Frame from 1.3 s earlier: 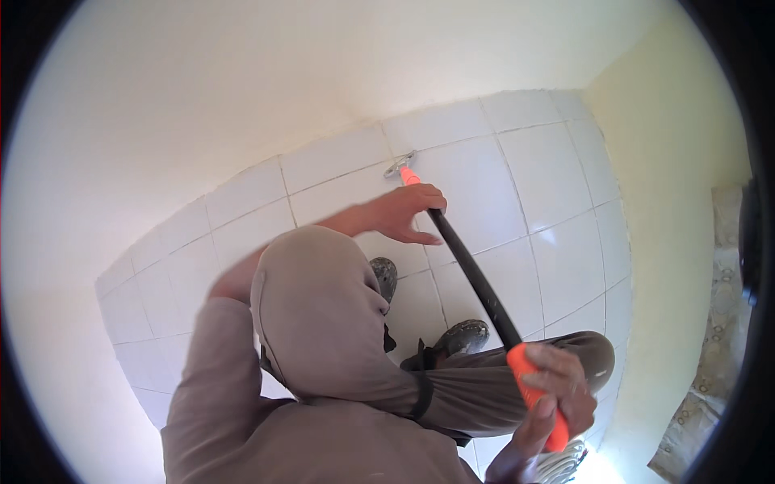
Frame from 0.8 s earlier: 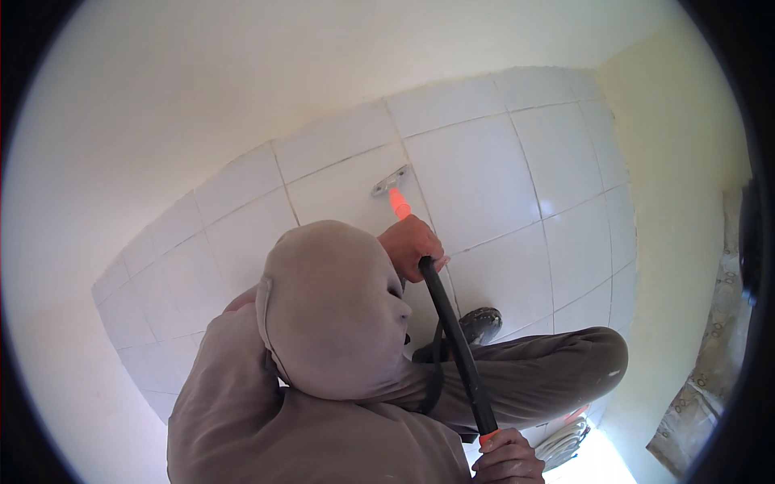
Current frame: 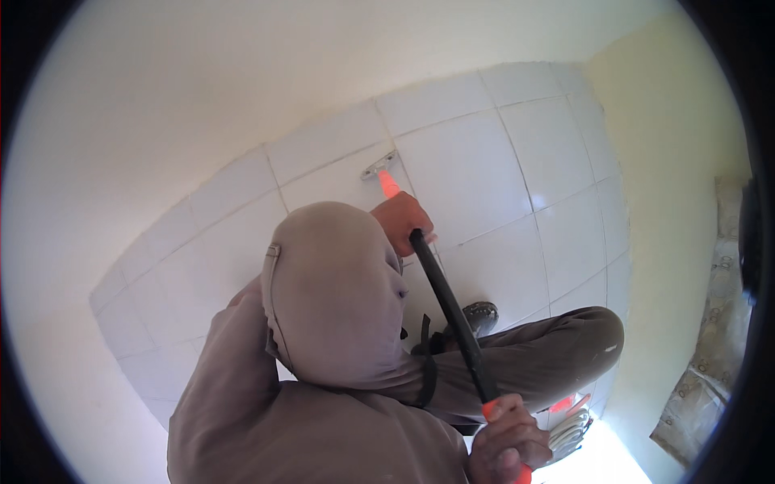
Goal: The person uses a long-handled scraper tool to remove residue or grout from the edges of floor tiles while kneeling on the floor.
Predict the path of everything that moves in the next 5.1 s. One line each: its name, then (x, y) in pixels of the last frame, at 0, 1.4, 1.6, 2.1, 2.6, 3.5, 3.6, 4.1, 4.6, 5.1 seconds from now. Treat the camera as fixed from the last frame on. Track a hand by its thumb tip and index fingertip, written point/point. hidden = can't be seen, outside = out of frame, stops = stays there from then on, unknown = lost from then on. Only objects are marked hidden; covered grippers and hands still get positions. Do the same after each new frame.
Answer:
black and orange long-handled scraper: (443, 294) (442, 283) (437, 286) (436, 287) (432, 287) (426, 256) (430, 261) (428, 246) (478, 247) (488, 239)
left hand: (425, 237)/(405, 231) (415, 222)/(403, 219) (415, 225)/(400, 222) (416, 225)/(402, 223) (411, 221)/(397, 217) (392, 197)/(387, 192) (391, 196)/(387, 191) (394, 186)/(385, 182) (436, 184)/(435, 182) (443, 182)/(438, 174)
right hand: (498, 460)/(489, 459) (511, 445)/(483, 443) (508, 450)/(483, 449) (506, 446)/(485, 446) (499, 439)/(481, 443) (495, 404)/(479, 415) (494, 405)/(478, 417) (495, 383)/(478, 396) (547, 389)/(524, 400) (569, 369)/(543, 388)

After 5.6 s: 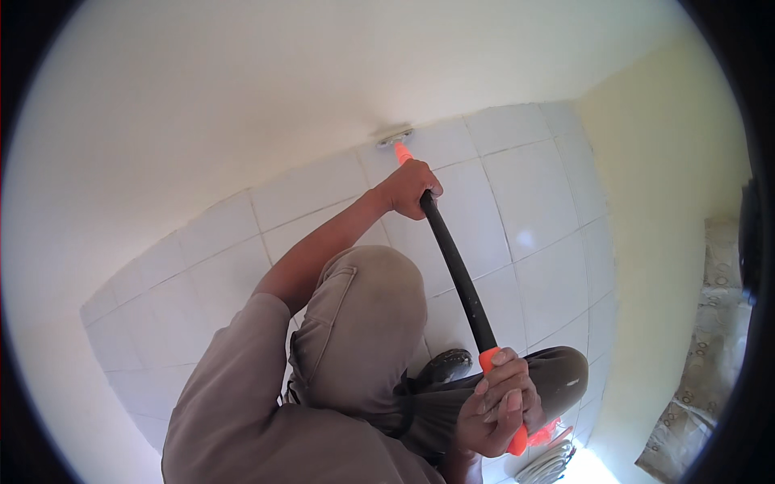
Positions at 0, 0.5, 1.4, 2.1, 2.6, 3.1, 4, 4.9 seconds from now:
black and orange long-handled scraper: (455, 263) (444, 262) (455, 252) (484, 262) (494, 254) (495, 244) (503, 262) (503, 258)
left hand: (425, 206)/(416, 197) (421, 206)/(415, 195) (426, 199)/(419, 189) (448, 198)/(443, 185) (453, 200)/(450, 187) (452, 194)/(447, 184) (458, 205)/(458, 193) (458, 207)/(459, 197)
right hand: (513, 394)/(491, 410) (501, 398)/(480, 414) (514, 377)/(490, 397) (555, 380)/(523, 397) (572, 365)/(538, 383) (578, 356)/(548, 380) (582, 371)/(557, 395) (575, 358)/(557, 380)

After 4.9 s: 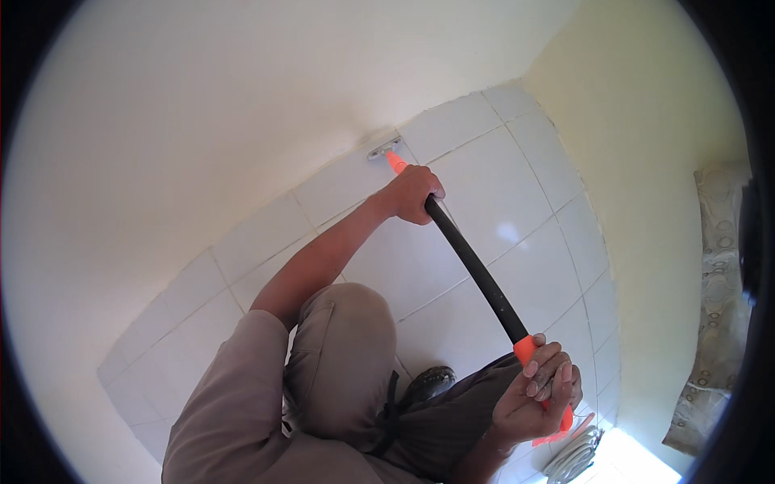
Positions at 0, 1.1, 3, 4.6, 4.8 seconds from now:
black and orange long-handled scraper: (470, 258) (470, 260) (488, 309) (489, 298) (484, 305)
left hand: (420, 207)/(418, 197) (423, 209)/(420, 198) (450, 250)/(440, 246) (439, 240)/(436, 233) (436, 239)/(435, 236)
right hand: (567, 366)/(546, 394) (567, 382)/(543, 410) (563, 431)/(545, 440) (571, 409)/(551, 432) (560, 411)/(540, 434)

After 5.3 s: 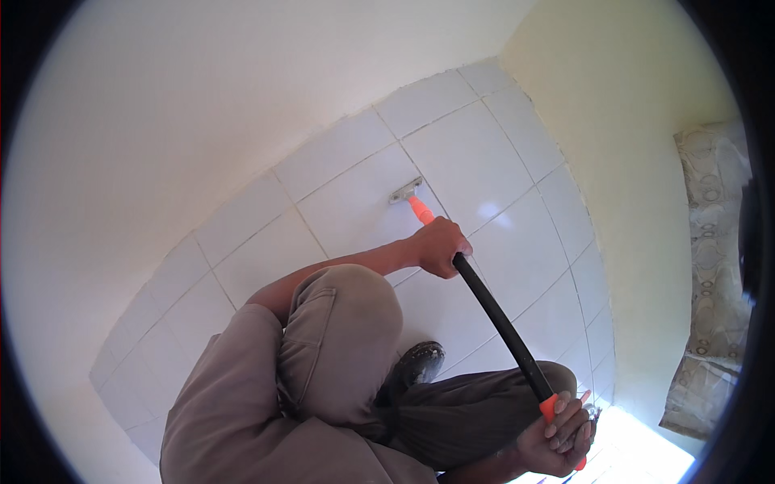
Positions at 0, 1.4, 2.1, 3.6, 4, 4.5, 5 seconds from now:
black and orange long-handled scraper: (495, 313) (473, 278) (470, 271) (358, 265) (291, 225) (263, 236) (262, 238)
left hand: (445, 260)/(449, 257) (420, 220)/(422, 216) (417, 214)/(416, 208) (403, 239)/(390, 237) (156, 287)/(183, 289) (108, 310)/(142, 330) (116, 313)/(144, 339)
right hand: (586, 421)/(567, 440) (563, 382)/(544, 404) (559, 370)/(541, 394) (391, 402)/(377, 368) (320, 219)/(318, 181) (307, 204)/(309, 200) (305, 210)/(308, 205)

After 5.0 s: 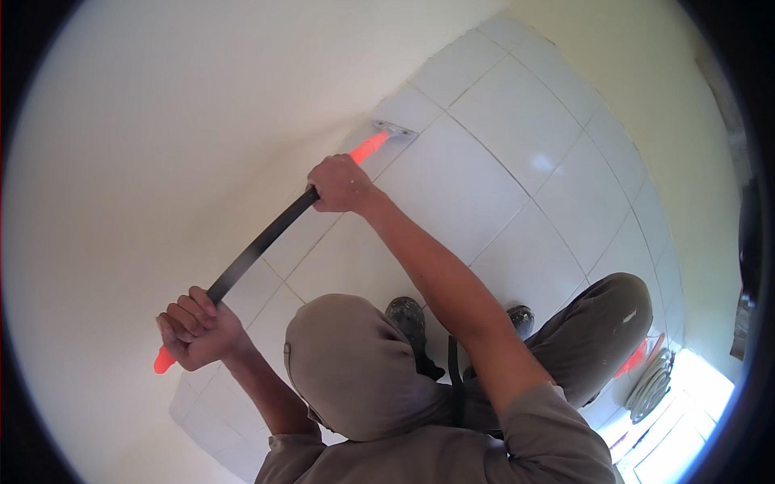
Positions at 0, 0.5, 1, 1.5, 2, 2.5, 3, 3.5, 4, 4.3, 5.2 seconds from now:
black and orange long-handled scraper: (274, 231) (270, 238) (280, 222) (297, 203) (308, 202) (301, 213) (303, 215) (255, 261) (277, 249) (279, 245) (271, 264)
left hand: (157, 320)/(185, 338) (162, 334)/(186, 349) (171, 311)/(193, 328) (181, 303)/(204, 319) (195, 310)/(216, 326) (199, 322)/(219, 336) (209, 327)/(224, 337) (161, 363)/(183, 372) (181, 358)/(199, 368) (186, 355)/(204, 366) (187, 381)/(200, 381)
right hand: (317, 197)/(318, 192) (316, 203)/(312, 196) (322, 186)/(323, 179) (333, 173)/(336, 164) (338, 167)/(342, 159) (336, 172)/(340, 164) (338, 172)/(345, 165) (297, 218)/(297, 210) (307, 206)/(312, 200) (310, 205)/(313, 198) (304, 217)/(308, 210)

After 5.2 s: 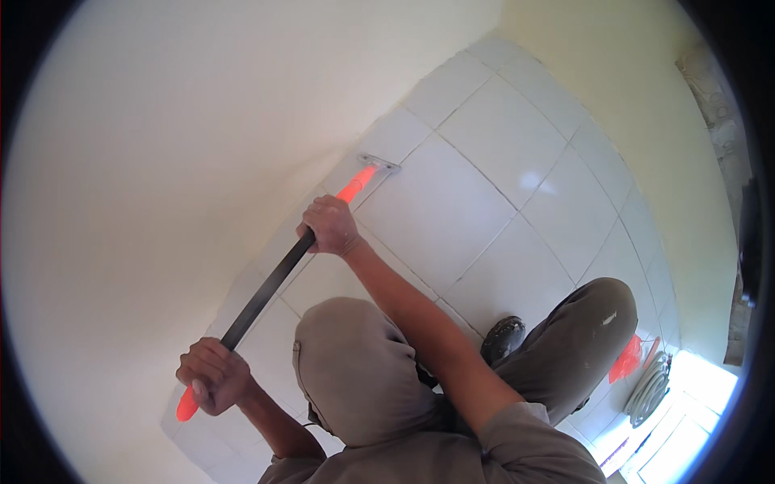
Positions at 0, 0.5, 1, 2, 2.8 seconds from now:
black and orange long-handled scraper: (276, 276) (313, 239) (347, 173) (679, 273) (644, 297)
left hand: (196, 377)/(206, 380) (234, 336)/(240, 346) (246, 298)/(231, 208) (653, 269)/(660, 258) (626, 277)/(623, 274)
right hand: (305, 235)/(310, 228) (339, 201)/(346, 195) (372, 156)/(377, 149) (674, 273)/(671, 262) (696, 342)/(687, 355)

